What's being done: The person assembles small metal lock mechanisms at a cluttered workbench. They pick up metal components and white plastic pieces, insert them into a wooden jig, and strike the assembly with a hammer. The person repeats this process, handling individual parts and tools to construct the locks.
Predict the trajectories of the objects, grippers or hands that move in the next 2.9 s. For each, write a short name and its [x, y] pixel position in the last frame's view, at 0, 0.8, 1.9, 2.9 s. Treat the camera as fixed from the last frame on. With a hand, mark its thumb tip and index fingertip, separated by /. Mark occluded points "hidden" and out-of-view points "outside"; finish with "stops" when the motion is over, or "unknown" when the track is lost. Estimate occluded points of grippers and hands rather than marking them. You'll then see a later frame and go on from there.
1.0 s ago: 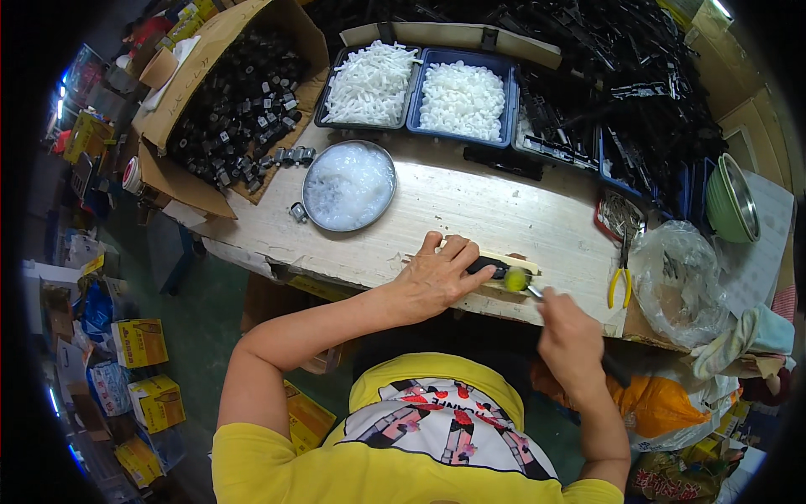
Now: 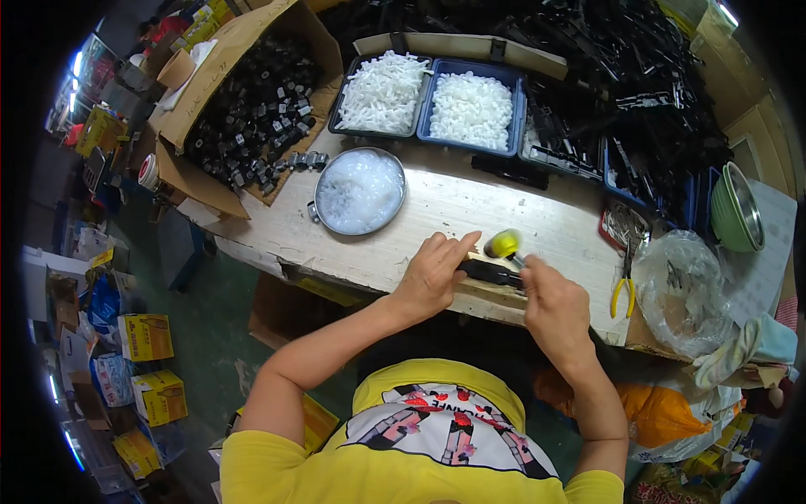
yellow-tipped hammer with black handle: [539, 282] [520, 283] [578, 289] [578, 289]
black lock assembly: [489, 272] [477, 271] [477, 244] [455, 284]
yellow-handled pliers: [626, 281] [626, 281] [629, 275] [499, 304]
left hand: [454, 273]/[478, 233] [415, 287]/[417, 221] [475, 245]/[483, 212] [470, 285]/[470, 265]
right hand: [522, 275]/[528, 267] [504, 285]/[509, 270] [618, 291]/[628, 288] [497, 320]/[506, 307]

